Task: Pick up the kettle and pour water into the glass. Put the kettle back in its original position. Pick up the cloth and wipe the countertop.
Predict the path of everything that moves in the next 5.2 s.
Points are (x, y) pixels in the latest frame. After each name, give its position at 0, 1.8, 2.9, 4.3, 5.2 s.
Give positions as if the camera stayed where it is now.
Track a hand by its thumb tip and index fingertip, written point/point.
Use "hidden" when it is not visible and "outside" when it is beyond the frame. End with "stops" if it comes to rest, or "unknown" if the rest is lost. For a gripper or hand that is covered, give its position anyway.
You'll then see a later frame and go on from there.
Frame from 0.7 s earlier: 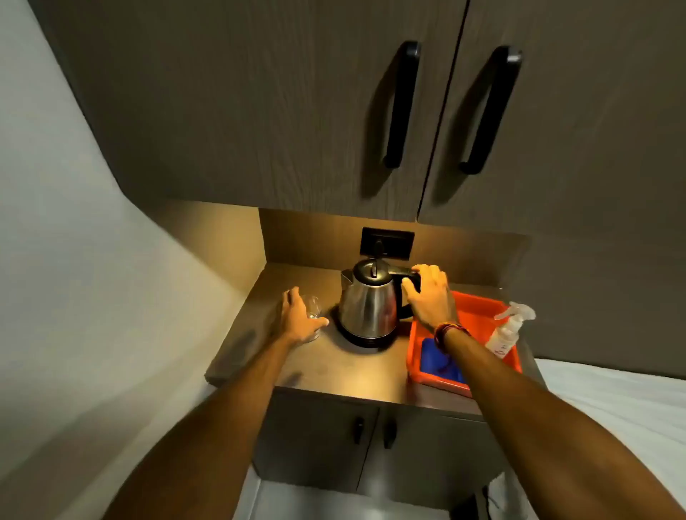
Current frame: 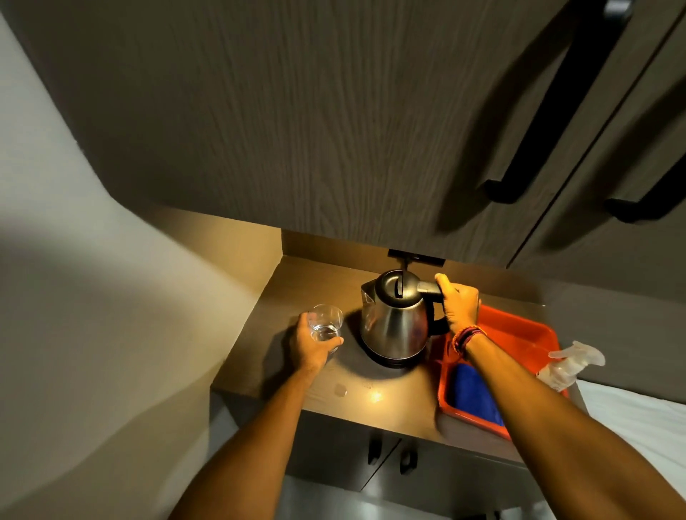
stainless steel electric kettle: (396, 317) (356, 296) (397, 314) (402, 318) (402, 318)
folded blue cloth: (474, 393) (474, 393) (474, 393) (475, 394) (374, 383)
left hand: (343, 341)/(315, 318) (327, 344)/(311, 317) (345, 337)/(322, 311) (474, 386)/(463, 383) (365, 377)/(354, 389)
right hand: (435, 275)/(439, 297) (321, 261)/(345, 276) (440, 276)/(438, 301) (491, 391)/(499, 390) (389, 378)/(402, 366)

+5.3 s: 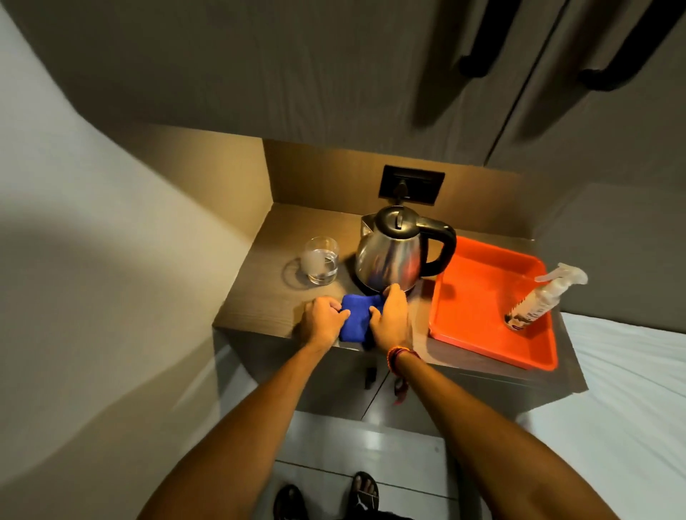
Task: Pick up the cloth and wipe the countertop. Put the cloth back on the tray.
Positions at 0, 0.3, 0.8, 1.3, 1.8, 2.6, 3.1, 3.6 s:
clear drinking glass: (320, 261) (320, 261) (323, 255) (273, 246) (255, 241) (311, 262) (309, 267) (309, 267)
folded blue cloth: (360, 318) (359, 320) (339, 318) (329, 274) (289, 286) (352, 317) (364, 311) (455, 301)
left hand: (349, 314)/(343, 317) (323, 287)/(302, 272) (336, 271)/(311, 247) (292, 258)/(262, 235) (273, 253)/(242, 229) (328, 279)/(299, 258) (366, 294)/(355, 306) (456, 285)/(444, 291)
right hand: (372, 311)/(382, 300) (347, 327)/(355, 304) (319, 325)/(329, 302) (314, 277)/(327, 257) (268, 295)/(277, 272) (350, 320)/(359, 297) (376, 312)/(378, 309) (470, 290)/(479, 293)

